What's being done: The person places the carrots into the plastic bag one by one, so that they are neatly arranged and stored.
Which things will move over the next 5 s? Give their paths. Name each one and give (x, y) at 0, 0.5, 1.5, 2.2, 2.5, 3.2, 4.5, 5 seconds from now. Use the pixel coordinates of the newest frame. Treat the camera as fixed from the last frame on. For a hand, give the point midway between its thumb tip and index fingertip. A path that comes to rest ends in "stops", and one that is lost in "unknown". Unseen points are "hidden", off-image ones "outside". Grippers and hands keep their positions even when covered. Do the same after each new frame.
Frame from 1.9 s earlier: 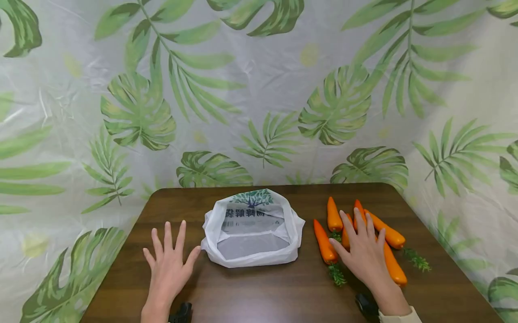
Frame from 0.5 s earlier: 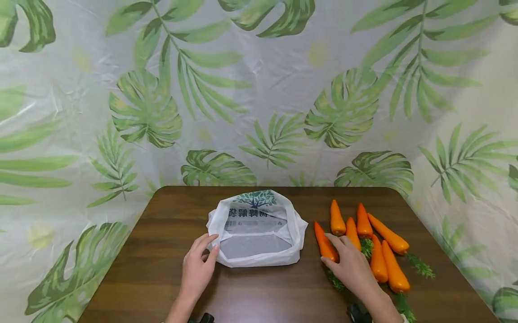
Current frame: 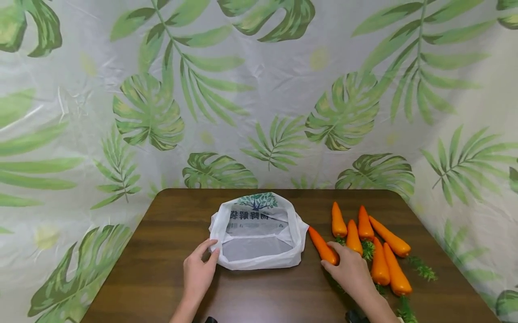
reddish-orange toy carrot: (323, 247) (325, 242) (324, 229) (305, 224) (289, 224) (264, 229) (246, 250) (245, 252)
right hand: (326, 251) (330, 246) (332, 235) (314, 229) (301, 229) (277, 232) (260, 245) (260, 249)

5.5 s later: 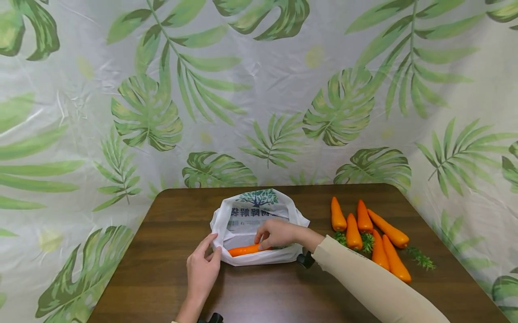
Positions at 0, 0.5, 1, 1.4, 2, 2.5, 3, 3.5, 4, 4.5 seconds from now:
orange toy carrot: (338, 215) (338, 215) (338, 215) (338, 215) (338, 215) (338, 215) (336, 215) (332, 213) (326, 213) (325, 211)
right hand: (261, 245) (265, 232) (281, 214) (299, 207) (326, 205) (334, 210) (335, 214) (332, 215) (322, 216) (327, 211)

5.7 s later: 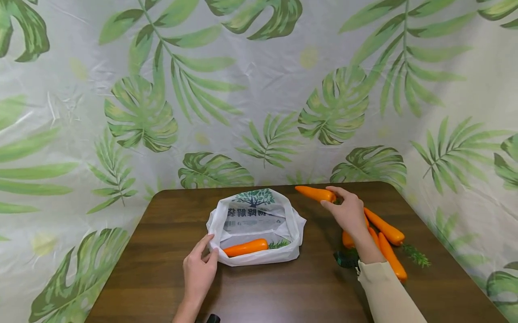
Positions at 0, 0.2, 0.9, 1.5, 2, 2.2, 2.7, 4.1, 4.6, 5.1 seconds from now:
orange toy carrot: (316, 194) (312, 194) (291, 203) (271, 214) (258, 222) (252, 227) (245, 234) stops
right hand: (326, 194) (322, 194) (304, 203) (283, 212) (270, 219) (264, 222) (256, 227) (257, 232) (257, 226) (265, 217)

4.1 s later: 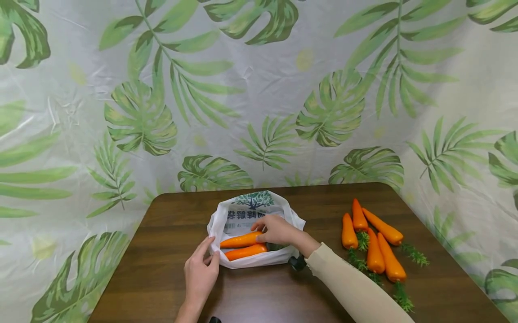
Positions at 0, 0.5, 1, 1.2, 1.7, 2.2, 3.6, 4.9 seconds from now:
orange toy carrot: (349, 232) (349, 232) (349, 232) (349, 232) (349, 232) (349, 232) (348, 230) (330, 228)
right hand: (257, 234) (257, 227) (265, 219) (269, 216) (285, 212) (306, 215) (343, 225) (331, 231)

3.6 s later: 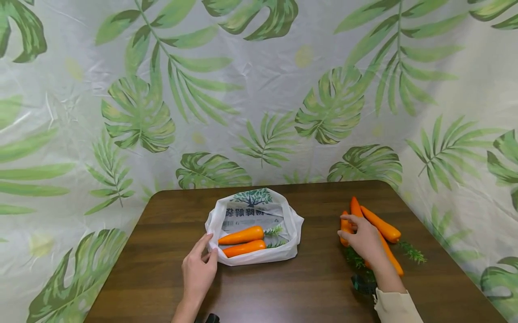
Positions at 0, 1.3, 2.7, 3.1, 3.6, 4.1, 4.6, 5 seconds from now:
orange toy carrot: (346, 228) (328, 226) (325, 222) (325, 220) (325, 214) (319, 208) (310, 205) (296, 203)
right hand: (341, 223) (330, 229) (330, 224) (331, 223) (331, 218) (326, 211) (317, 209) (304, 207)

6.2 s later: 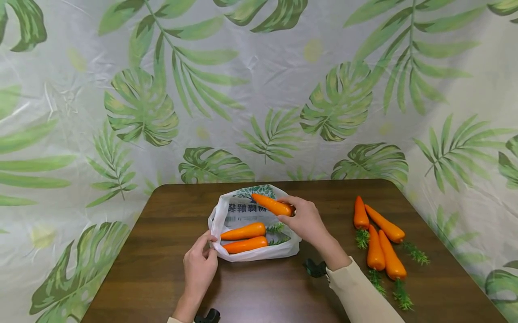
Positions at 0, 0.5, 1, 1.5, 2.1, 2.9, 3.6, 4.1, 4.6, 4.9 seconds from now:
orange toy carrot: (273, 205) (263, 208) (251, 212) (243, 218) (243, 222) (244, 218) stops
right hand: (281, 208) (271, 210) (260, 213) (252, 216) (253, 216) (255, 210) (267, 201) (287, 200) (315, 207) (336, 212)

